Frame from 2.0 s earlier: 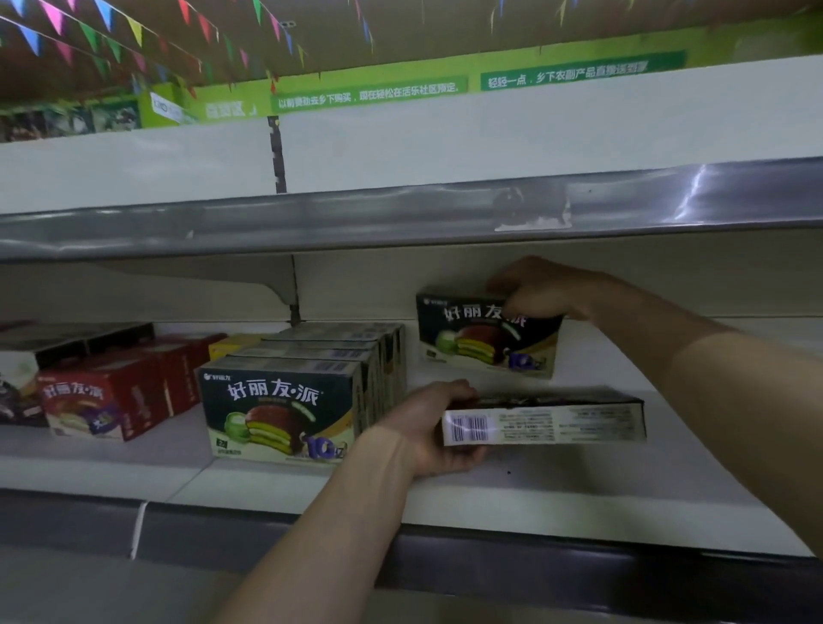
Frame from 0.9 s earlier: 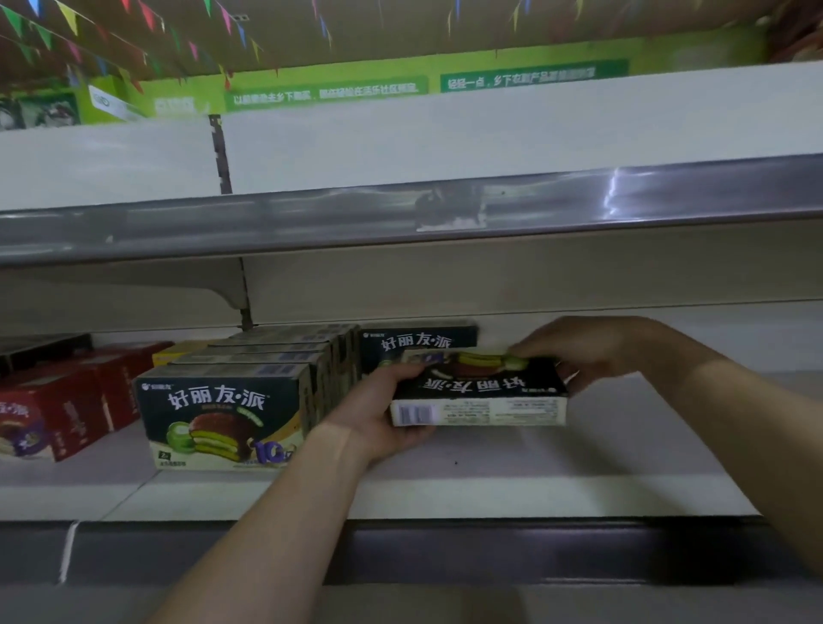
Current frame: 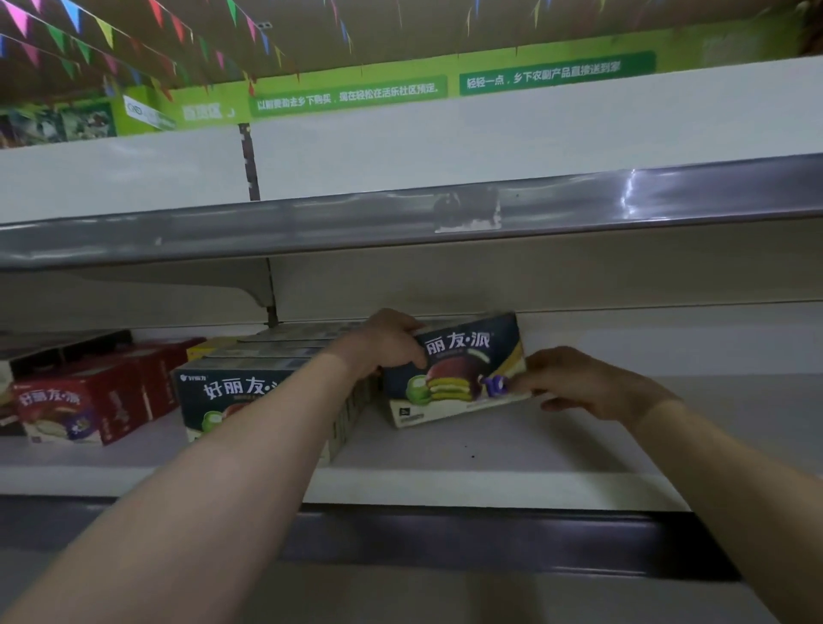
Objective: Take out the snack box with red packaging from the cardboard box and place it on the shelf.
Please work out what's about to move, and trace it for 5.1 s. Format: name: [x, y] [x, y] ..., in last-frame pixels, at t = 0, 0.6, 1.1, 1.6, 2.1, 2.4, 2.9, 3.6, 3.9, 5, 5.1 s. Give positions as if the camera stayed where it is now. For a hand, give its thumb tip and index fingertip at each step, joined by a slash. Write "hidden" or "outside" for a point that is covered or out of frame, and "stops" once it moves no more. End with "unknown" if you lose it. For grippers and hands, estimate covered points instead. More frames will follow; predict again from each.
dark green matcha pie box: [453, 369] [439, 365] stops
left hand: [428, 366]/[432, 342] [403, 374]/[401, 308] [402, 360]/[409, 310] [411, 361]/[417, 305] [317, 325]/[317, 309] [107, 448]/[111, 444] unknown
right hand: [505, 389]/[511, 385] [468, 393]/[485, 376] [472, 374]/[483, 305] [454, 368]/[442, 326] [341, 364]/[343, 362] [132, 481]/[135, 466] unknown

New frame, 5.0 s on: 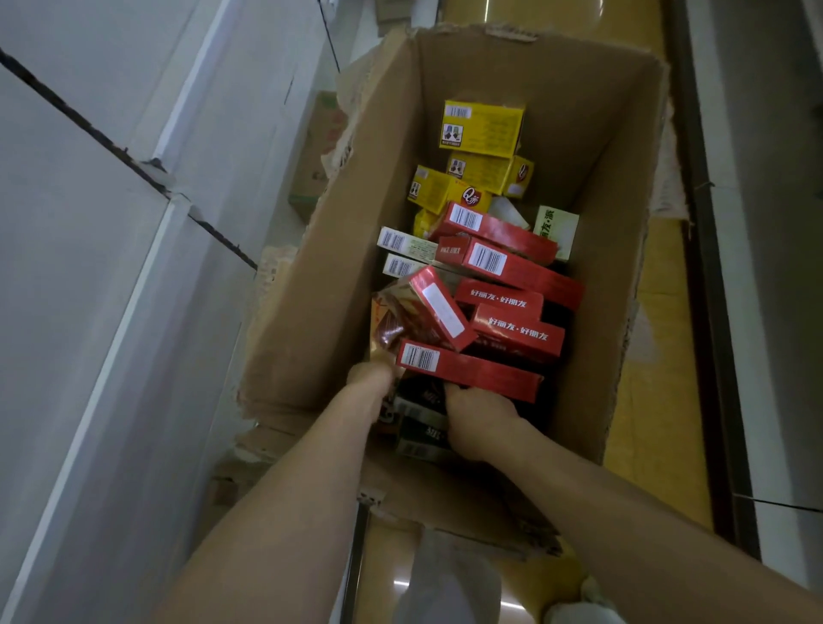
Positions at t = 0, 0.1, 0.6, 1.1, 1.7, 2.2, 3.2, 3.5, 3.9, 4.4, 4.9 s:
dark green matcha pie box: [423, 398] [428, 404] [433, 384] [411, 335] [692, 57] hidden hidden hidden hidden hidden hidden
dark green matcha pie box: [424, 440] [426, 443] [461, 438] [426, 406] [617, 200] hidden hidden hidden hidden hidden hidden
left hand: [398, 366]/[400, 381] [408, 403]/[405, 405] [437, 402]/[430, 406] [396, 339]/[396, 348] [526, 73]/[555, 18] unknown
right hand: [452, 428]/[441, 378] [450, 427]/[440, 378] [459, 426]/[449, 377] [434, 382]/[431, 339] outside unknown

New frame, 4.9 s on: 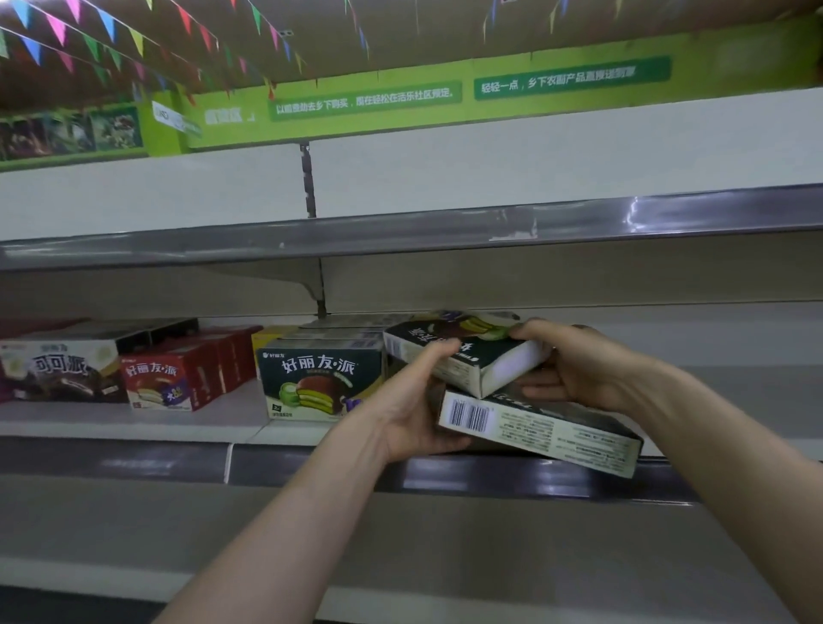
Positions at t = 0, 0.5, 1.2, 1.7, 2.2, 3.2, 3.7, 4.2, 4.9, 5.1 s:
dark green matcha pie box: [465, 347] [495, 321] [472, 335] [469, 351] [459, 348] [431, 340] hidden hidden hidden hidden
dark green matcha pie box: [540, 428] [517, 448] [501, 424] [489, 412] [483, 409] [518, 385] [485, 357] [463, 364] stops
left hand: [468, 345]/[483, 375] [433, 327]/[463, 384] [456, 385]/[467, 394] [445, 377]/[452, 391] [441, 371]/[453, 386] [490, 341]/[503, 362] [448, 347]/[443, 318] [431, 379]/[429, 313] [434, 361]/[452, 306] [439, 352]/[451, 299]
right hand: [505, 336]/[506, 349] [526, 315]/[531, 324] [494, 358]/[500, 351] [496, 386]/[504, 382] [487, 368]/[509, 376] [506, 336]/[504, 370] [515, 378]/[525, 374] [493, 383]/[515, 370] [482, 374]/[473, 318] [481, 374]/[476, 317]

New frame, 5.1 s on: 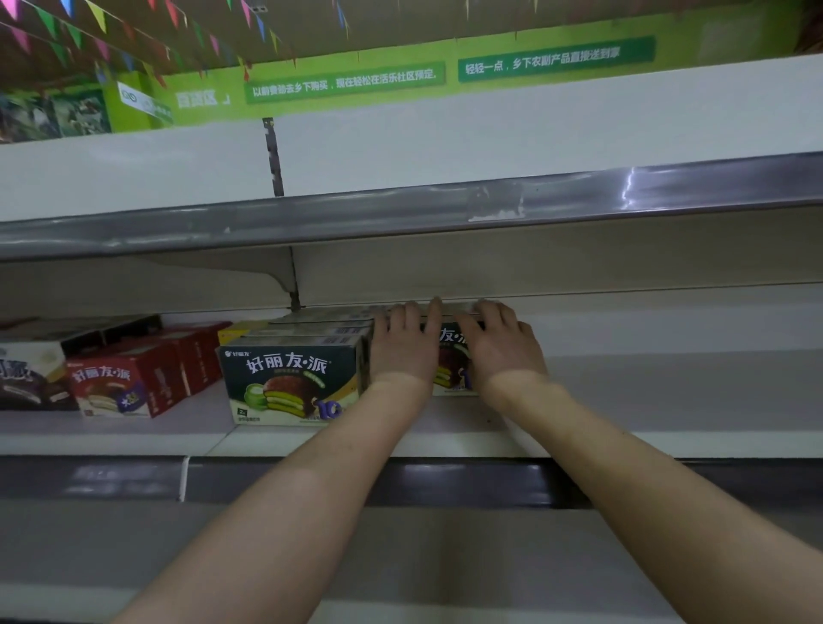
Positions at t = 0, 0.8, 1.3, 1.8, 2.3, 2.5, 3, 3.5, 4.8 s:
dark green matcha pie box: [450, 355] [414, 371] stops
left hand: [420, 346]/[432, 289] [150, 588]/[154, 570] unknown
right hand: [466, 369]/[460, 308] outside/[197, 611] unknown

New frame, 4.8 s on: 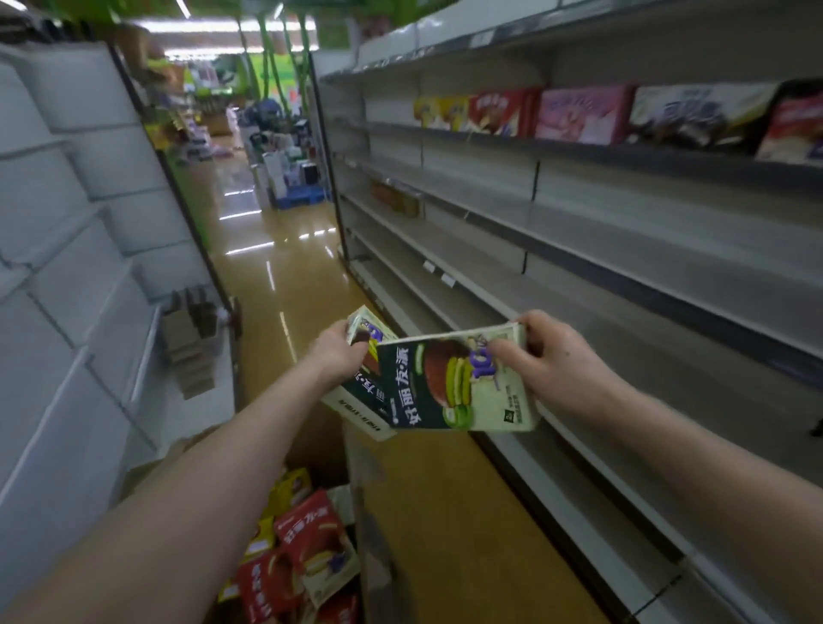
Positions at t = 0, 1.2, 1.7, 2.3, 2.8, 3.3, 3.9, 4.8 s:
dark green matcha pie box: [364, 380] outside outside outside outside outside outside outside
left hand: [366, 343]/[358, 324] outside outside outside outside outside outside outside

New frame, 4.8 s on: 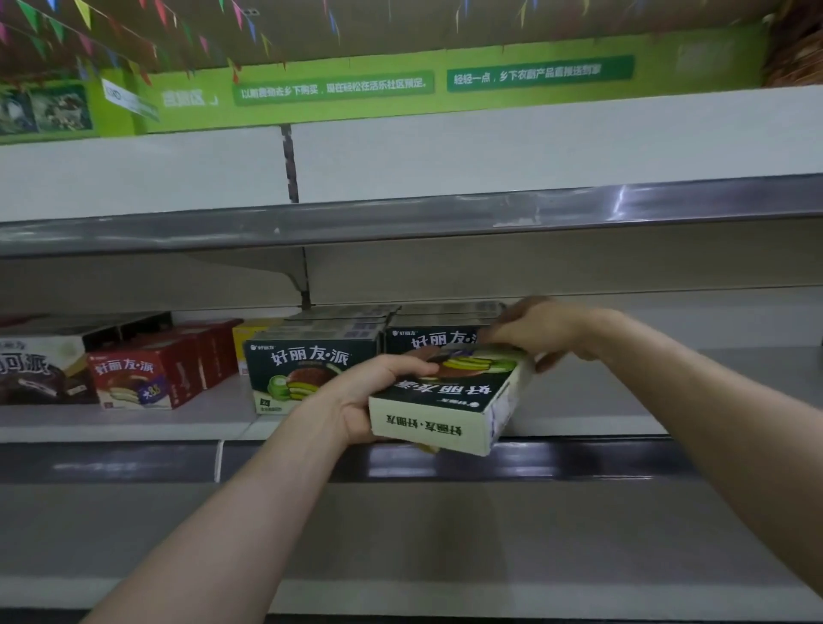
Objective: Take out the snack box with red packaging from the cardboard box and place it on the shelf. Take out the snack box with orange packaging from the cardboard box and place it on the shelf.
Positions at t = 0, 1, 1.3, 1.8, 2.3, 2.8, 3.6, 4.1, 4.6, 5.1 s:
dark green matcha pie box: [450, 396] [475, 353] [501, 373] [483, 335] [467, 370] [456, 370] [448, 378] [467, 391] hidden hidden
left hand: [440, 381]/[447, 377] [396, 322]/[436, 350] [469, 372]/[482, 373] [437, 318]/[427, 308] [458, 378]/[442, 316] [425, 383]/[437, 306] [420, 362]/[416, 317] [199, 581]/[193, 531] unknown
right hand: [476, 337]/[484, 346] [494, 347]/[488, 320] [505, 327]/[504, 354] [519, 331]/[526, 330] [492, 392]/[519, 350] [487, 389]/[483, 315] [468, 393]/[467, 373] [247, 590]/[254, 577] unknown

